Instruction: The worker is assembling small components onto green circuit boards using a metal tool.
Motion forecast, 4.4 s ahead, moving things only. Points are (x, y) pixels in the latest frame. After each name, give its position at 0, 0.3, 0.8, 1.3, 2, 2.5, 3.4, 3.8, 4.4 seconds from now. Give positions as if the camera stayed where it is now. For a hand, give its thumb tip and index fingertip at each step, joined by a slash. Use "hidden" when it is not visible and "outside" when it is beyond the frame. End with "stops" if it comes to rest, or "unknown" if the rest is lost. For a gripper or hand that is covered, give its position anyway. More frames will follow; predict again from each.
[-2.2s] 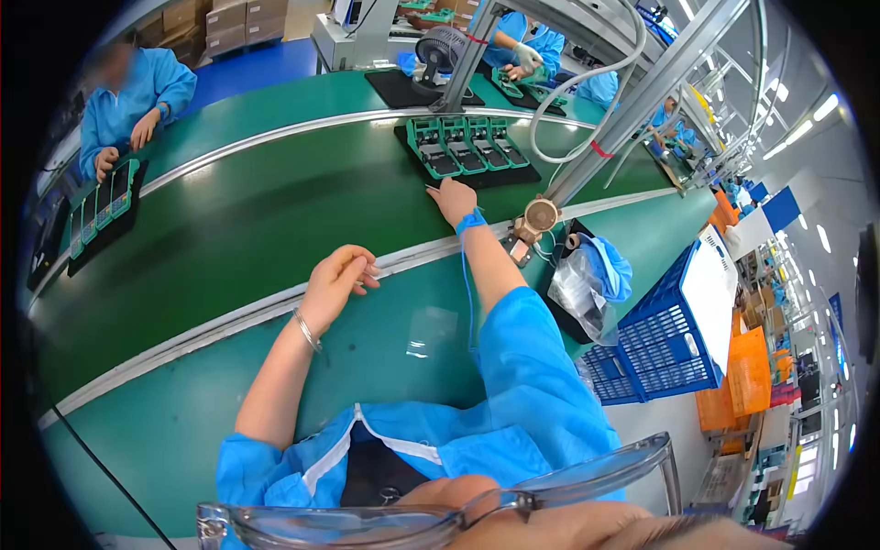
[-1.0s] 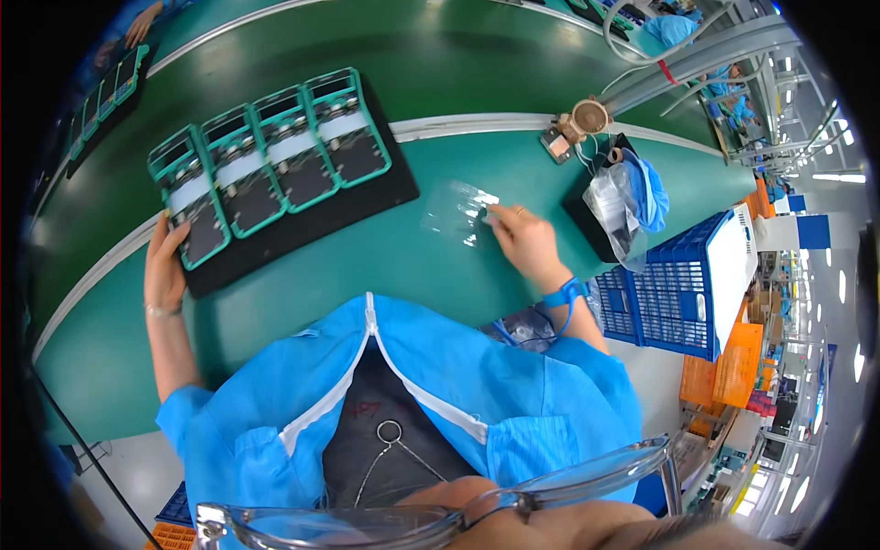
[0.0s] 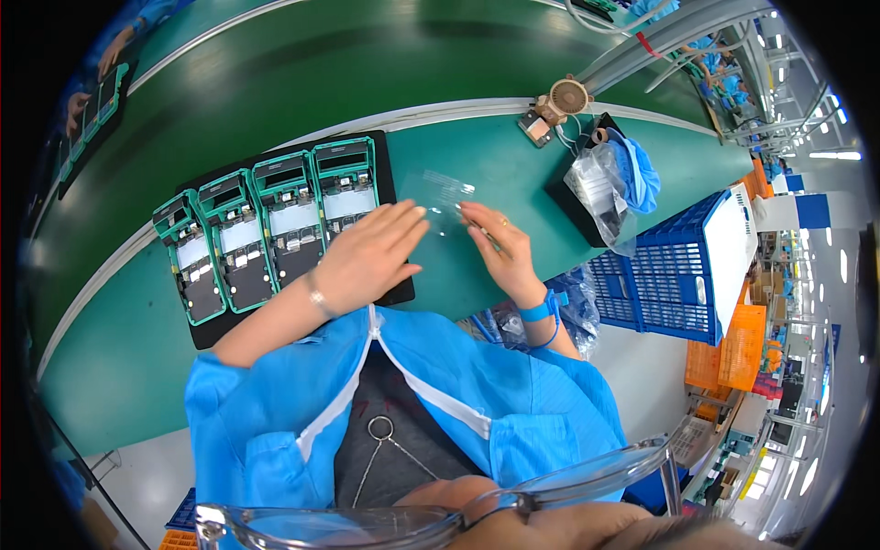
metal tweezers: (480, 230) (484, 237) (479, 226) (369, 205) (440, 220) (484, 230) (343, 220) (283, 217) (276, 220)
left hand: (409, 269)/(425, 224) (436, 270)/(442, 220) (431, 269)/(443, 230) (357, 241)/(350, 213) (348, 237)/(344, 206) (423, 262)/(432, 223) (283, 251)/(280, 230) (277, 255)/(270, 228) (262, 250)/(261, 223)
right hand: (471, 231)/(464, 212) (472, 241)/(466, 221) (463, 219)/(452, 201) (398, 231)/(371, 217) unknown

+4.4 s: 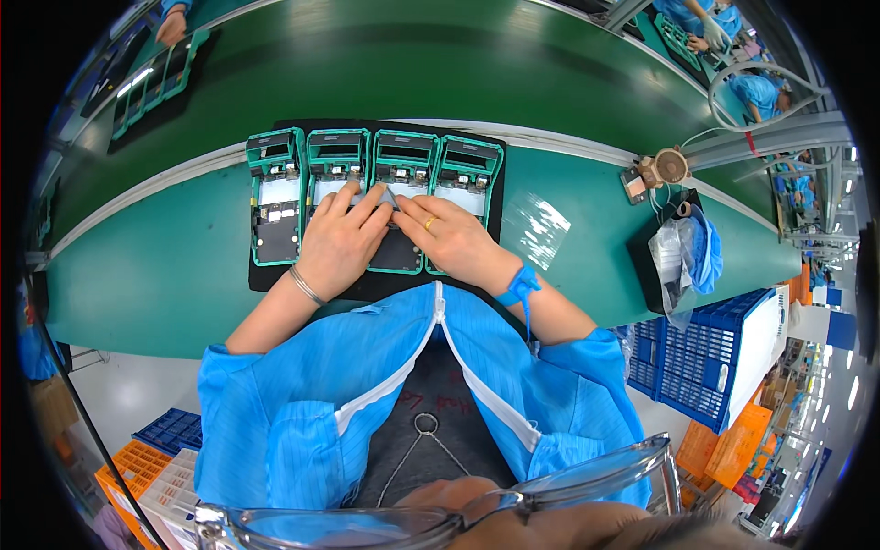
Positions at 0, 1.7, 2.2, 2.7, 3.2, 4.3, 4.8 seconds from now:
metal tweezers: (401, 208) (341, 199) (334, 197) (450, 226) (549, 257) (281, 189) (272, 190)
left hand: (376, 230)/(386, 205) (320, 221)/(320, 201) (317, 220)/(317, 198) (307, 219)/(310, 200) (496, 277)/(518, 247) (265, 208)/(261, 192) (262, 210)/(260, 193)
right hand: (420, 237)/(398, 216) (361, 225)/(341, 209) (353, 224)/(330, 205) (420, 216)/(403, 196) (542, 257)/(544, 244) (300, 213)/(279, 200) (288, 212)/(278, 200)

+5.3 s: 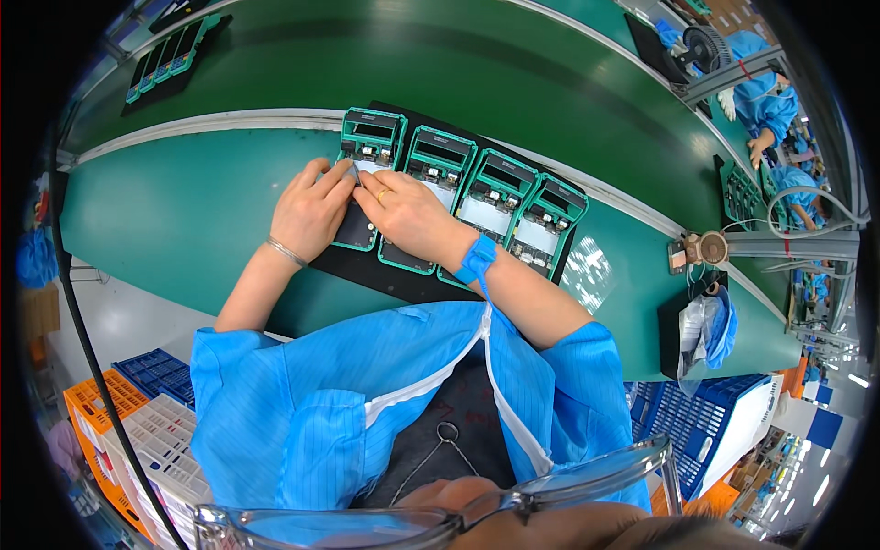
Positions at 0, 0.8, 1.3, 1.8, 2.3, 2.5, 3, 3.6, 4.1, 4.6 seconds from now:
black tray with four green housings: (451, 201) (451, 201) (452, 215) (461, 203) (364, 72) stops
metal tweezers: (364, 184) (371, 184) (631, 288) (621, 318) (613, 351) (610, 352) (613, 343) (607, 336) stops
clear plastic film sheet: (588, 274) (588, 274) (588, 274) (588, 274) (588, 274) (588, 274) (588, 274) (580, 286) (583, 293) (583, 293)
left hand: (343, 198)/(348, 181) (341, 197)/(349, 180) (354, 214)/(367, 195) (435, 272)/(467, 241) (523, 306)/(554, 293) (534, 358)/(566, 337) (562, 370)/(590, 343) (568, 352)/(591, 327) (565, 346)/(589, 324) (566, 344)/(587, 316)
right hand: (375, 213)/(361, 189) (381, 215)/(371, 194) (623, 283)/(622, 267) (619, 321)/(621, 304) (611, 353)/(614, 339) (609, 350)/(612, 336) (612, 342)/(615, 328) (606, 332)/(609, 320) stops

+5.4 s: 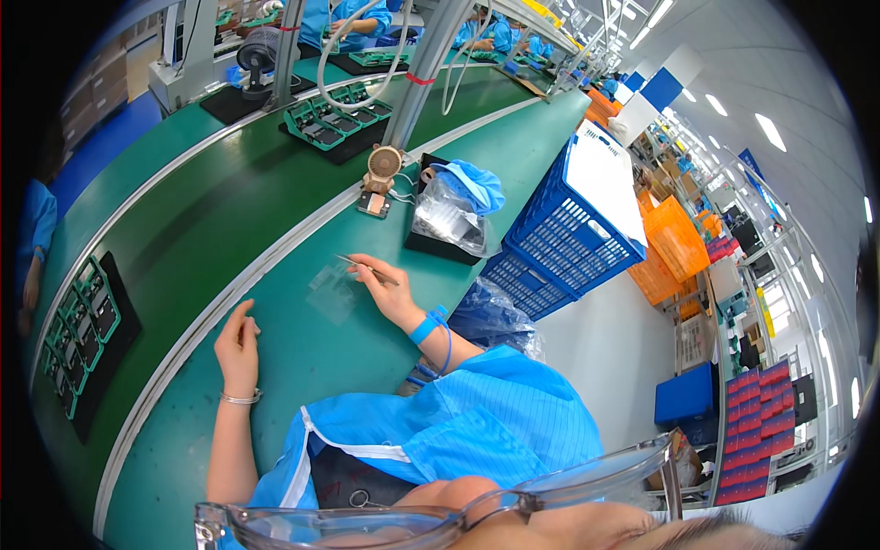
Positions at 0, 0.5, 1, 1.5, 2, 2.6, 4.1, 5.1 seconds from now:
black tray with four green housings: (335, 124) (335, 124) (335, 124) (321, 131) (238, 224) (221, 362) (228, 353) (228, 353)
metal tweezers: (369, 269) (318, 198) (322, 164) (297, 177) (220, 310) (353, 266) (383, 301) (266, 315)
clear plastic film sheet: (334, 291) (334, 291) (334, 291) (334, 291) (334, 291) (340, 265) (337, 304) (334, 285)
left hand: (250, 323)/(253, 306) (242, 315)/(244, 303) (238, 305)/(242, 295) (241, 294)/(247, 284) (179, 278)/(191, 274) (158, 411)/(147, 392) (368, 356)/(352, 313) (268, 341)/(252, 323)
right hand: (357, 270)/(350, 259) (305, 186)/(300, 197) (304, 178)/(331, 158) (306, 173)/(308, 176) (231, 297)/(230, 294) (357, 270)/(343, 264) (377, 308)/(363, 298) (287, 323)/(267, 319)

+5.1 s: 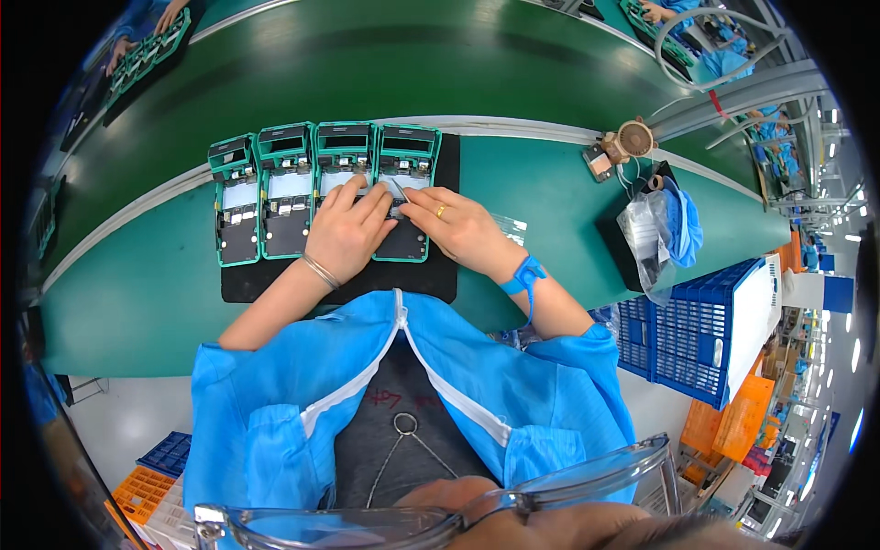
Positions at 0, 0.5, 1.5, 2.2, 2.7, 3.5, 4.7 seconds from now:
metal tweezers: (408, 201) (406, 199) (531, 280) (358, 195) (349, 196) (524, 263) (382, 218)
left hand: (389, 225)/(386, 196) (390, 226)/(387, 196) (471, 302)/(497, 269) (333, 219)/(334, 196) (336, 222)/(335, 198) (474, 306)/(497, 273) (326, 234)/(333, 211)
right hand: (425, 225)/(407, 207) (426, 226)/(406, 205) (522, 281)/(519, 266) (377, 221)/(354, 204) (371, 223)/(349, 204) (526, 274)/(523, 260) (390, 237)/(370, 218)

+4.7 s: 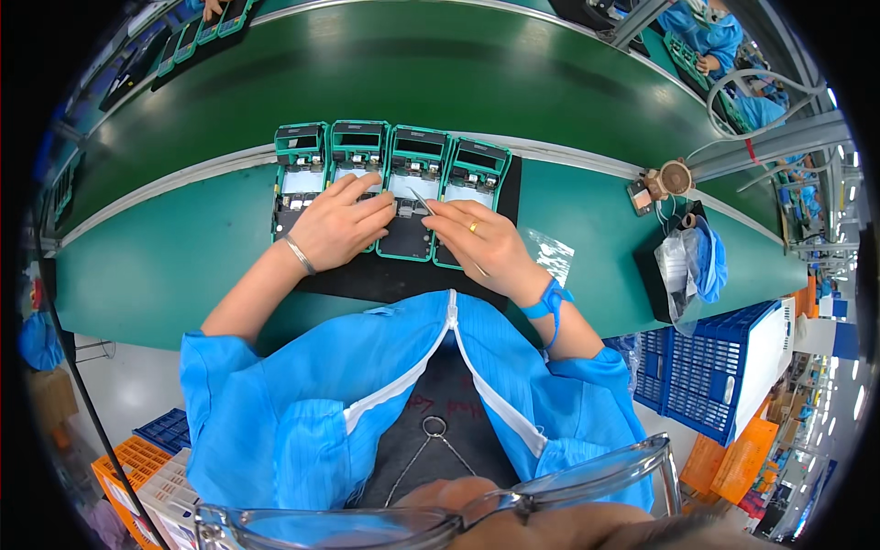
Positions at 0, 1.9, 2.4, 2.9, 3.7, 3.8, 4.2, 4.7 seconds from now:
metal tweezers: (440, 223) (357, 191) (572, 271) (571, 296) (329, 196) (315, 193) (302, 188) (305, 190)
left hand: (380, 231)/(391, 209) (341, 206)/(344, 190) (403, 242)/(414, 217) (507, 320)/(536, 293) (293, 214)/(291, 196) stops
right hand: (444, 242)/(431, 221) (378, 220)/(357, 198) (561, 264)/(561, 245) (563, 295)/(563, 280) (347, 223)/(330, 206) (331, 217)/(312, 200) stops

